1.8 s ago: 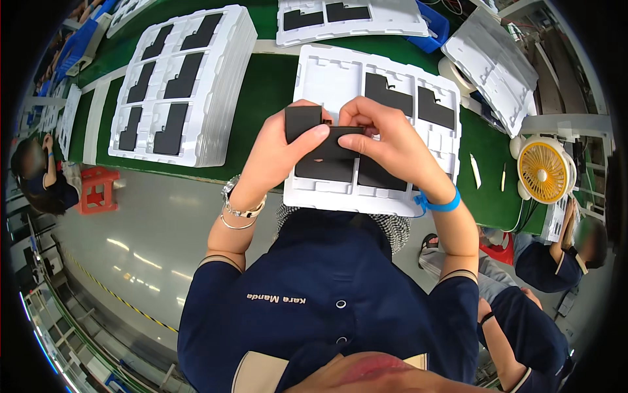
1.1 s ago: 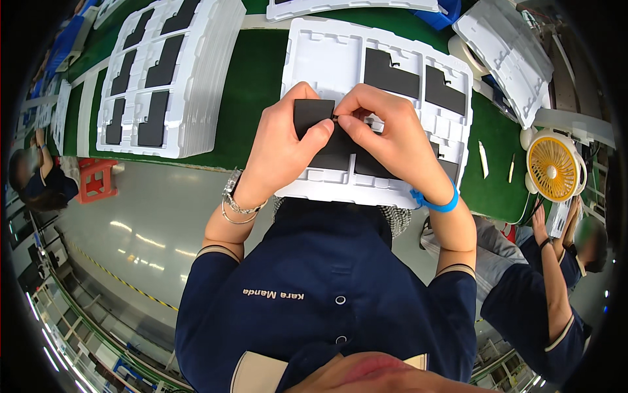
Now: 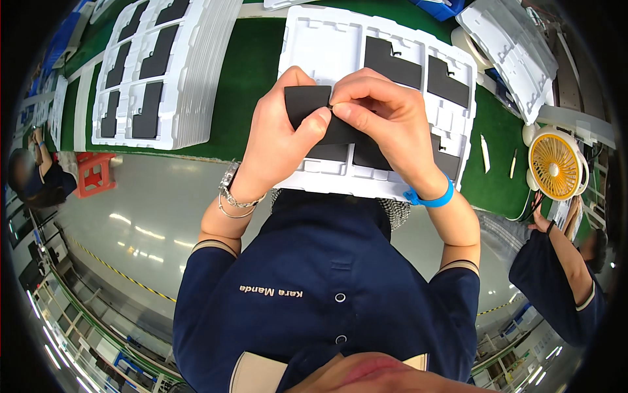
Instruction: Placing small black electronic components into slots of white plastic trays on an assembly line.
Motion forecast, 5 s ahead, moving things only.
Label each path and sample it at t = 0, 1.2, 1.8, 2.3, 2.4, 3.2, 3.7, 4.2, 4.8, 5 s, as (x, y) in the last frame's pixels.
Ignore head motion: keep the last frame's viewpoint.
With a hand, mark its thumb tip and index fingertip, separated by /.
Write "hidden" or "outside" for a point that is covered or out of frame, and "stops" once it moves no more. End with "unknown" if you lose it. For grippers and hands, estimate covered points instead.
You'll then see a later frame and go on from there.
black L-shaped battery: (322, 118) (322, 51) stops
black L-shaped battery: (391, 64) (389, 62) (349, 91) (348, 102) (347, 111) (352, 121) (338, 99) (342, 100) stops
left hand: (328, 112)/(310, 106) (362, 75)/(351, 42) (353, 87)/(340, 77) (348, 93)/(340, 84) (342, 92)/(344, 82) (351, 116)/(347, 109) (348, 99)/(330, 89) (352, 102)/(334, 90) (350, 99)/(332, 79) (352, 101)/(335, 79)
right hand: (340, 107)/(337, 107) (413, 66)/(420, 64) (370, 87)/(370, 80) (385, 89)/(377, 88) (377, 97)/(372, 93) (359, 109)/(369, 106) (363, 104)/(364, 92) (367, 98)/(366, 91) (363, 96)/(363, 91) (362, 98)/(360, 93)

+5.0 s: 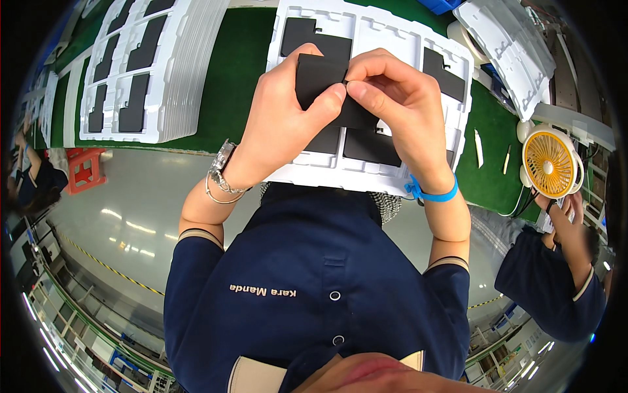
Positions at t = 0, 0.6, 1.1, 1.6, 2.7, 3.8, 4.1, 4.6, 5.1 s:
black L-shaped battery: (331, 92) (347, 79) (389, 51) (383, 59) stops
black L-shaped battery: (443, 76) (443, 76) (455, 84) (472, 83) (353, 98) (350, 101) (353, 103) (348, 98) (440, 76)
left hand: (342, 91)/(325, 69) (333, 53)/(343, 49) (349, 35)/(349, 18) (345, 27)/(352, 9) (351, 99)/(333, 62) (351, 97)/(338, 82) (354, 97)/(342, 83) (332, 79)/(340, 73) (274, 138)/(275, 97)
right hand: (353, 89)/(351, 83) (423, 60)/(421, 53) (442, 89)/(455, 81) (426, 74)/(437, 65) (370, 89)/(368, 86) (364, 94)/(360, 92) (367, 92)/(360, 90) (381, 101)/(380, 99) (461, 81)/(461, 73)

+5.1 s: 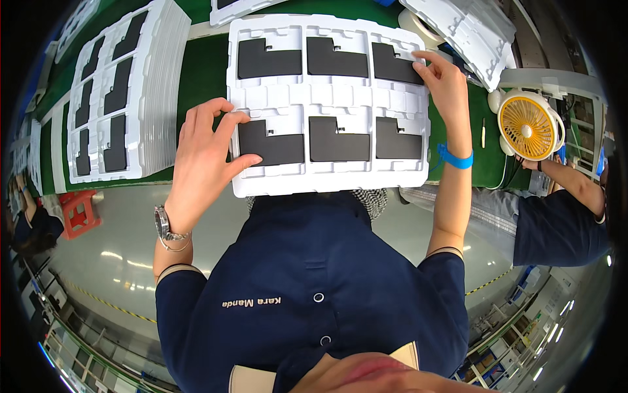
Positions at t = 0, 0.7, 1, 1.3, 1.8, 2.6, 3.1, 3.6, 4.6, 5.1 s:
black L-shaped battery: (270, 146) (263, 120) (270, 128) (276, 133) (278, 131) (271, 136) (266, 149) (276, 159) stops
black L-shaped battery: (338, 142) (338, 142) (338, 142) (338, 142) (338, 142) (338, 142) (336, 139) (279, 117) stops
left hand: (247, 157)/(240, 119) (266, 112)/(261, 103) (281, 120)/(268, 106) (288, 125)/(276, 113) (292, 122)/(278, 110) (262, 116)/(267, 112) (260, 142)/(247, 116) (288, 119)/(277, 103) (291, 120)/(276, 107) (288, 114)/(275, 102)
right hand: (418, 65)/(417, 58) (294, 123)/(298, 114) (296, 117)/(299, 110) (303, 118)/(305, 115) (302, 117)/(301, 115) (328, 107)/(322, 102) (332, 120)/(334, 106) (302, 107)/(302, 97) (302, 111)/(304, 108) (298, 110)/(294, 105)

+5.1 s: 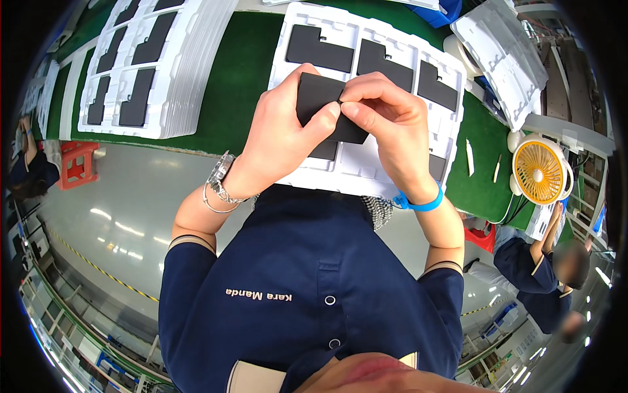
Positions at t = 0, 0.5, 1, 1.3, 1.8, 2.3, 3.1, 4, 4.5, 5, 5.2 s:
black L-shaped battery: (329, 112) (342, 114) (374, 150) (369, 152) stops
black L-shaped battery: (436, 167) (436, 167) (436, 167) (438, 167) (357, 111) (351, 115) (356, 114) (351, 111) (345, 105) (423, 159) (418, 160)
left hand: (336, 108)/(322, 93) (331, 90)/(337, 84) (357, 140)/(365, 122) (360, 146)/(369, 118) (355, 116)/(343, 91) (349, 113)/(338, 95) (353, 111)/(339, 99) (356, 104)/(341, 92) (351, 100)/(337, 96) (266, 109)/(259, 80) (266, 105)/(262, 77)
right hand: (347, 107)/(344, 101) (415, 106)/(405, 101) (414, 155)/(417, 138) (419, 152)/(427, 139) (373, 105)/(382, 90) (367, 110)/(366, 105) (368, 105)/(368, 106) (369, 104)/(364, 102) (368, 118)/(368, 102) (436, 169)/(441, 157) (429, 168)/(436, 156)

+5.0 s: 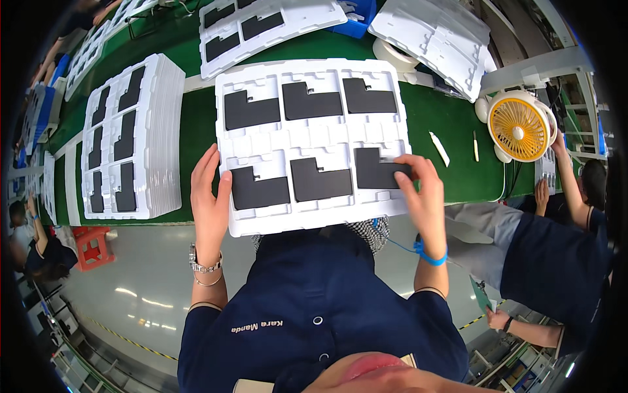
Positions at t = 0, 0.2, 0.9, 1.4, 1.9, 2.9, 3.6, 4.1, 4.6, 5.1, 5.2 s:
black L-shaped battery: (250, 111) (250, 111) (137, 110) (85, 198) stops
black L-shaped battery: (310, 103) (310, 103) (199, 56) (86, 155) stops
black L-shaped battery: (368, 98) (368, 98) (273, 17) (92, 113) stops
black L-shaped battery: (258, 190) (258, 190) (179, 192) (117, 192) stops
black L-shaped battery: (319, 182) (319, 182) (247, 140) (117, 140) stops
black L-shaped battery: (379, 171) (376, 173) (330, 94) (125, 93) stops
white plastic six-slot tray: (315, 140) (315, 140) (229, 95) (101, 144) (107, 142) stops
left hand: (228, 174)/(216, 151) (226, 171)/(216, 148) (145, 203)/(136, 168) (113, 213)/(111, 201) (116, 216)/(120, 205) (117, 217)/(120, 204) (115, 217)/(120, 206) (115, 216)/(120, 204) (131, 240)/(149, 234) (202, 228)/(214, 206) (208, 219)/(219, 190)
right hand: (399, 174)/(400, 161) (393, 177)/(394, 162) (445, 177)/(450, 158) (396, 165)/(406, 147) (399, 168)/(405, 153) (404, 168)/(406, 156) unknown

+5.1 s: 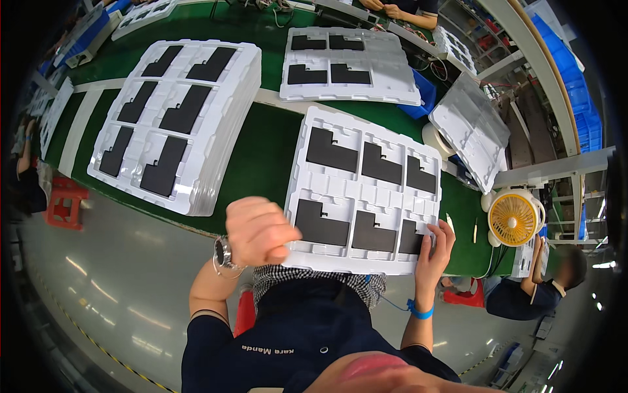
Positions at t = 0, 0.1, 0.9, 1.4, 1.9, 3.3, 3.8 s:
left hand: (291, 250)/(291, 230) (323, 243)/(318, 217) (340, 181)/(332, 170) (342, 183)/(333, 173) (347, 175)/(336, 167) stops
right hand: (430, 238)/(432, 229) (430, 238)/(433, 228) (357, 181)/(364, 160) (354, 183)/(358, 165) (354, 184)/(359, 166) (355, 186)/(361, 171) (355, 186)/(361, 171)

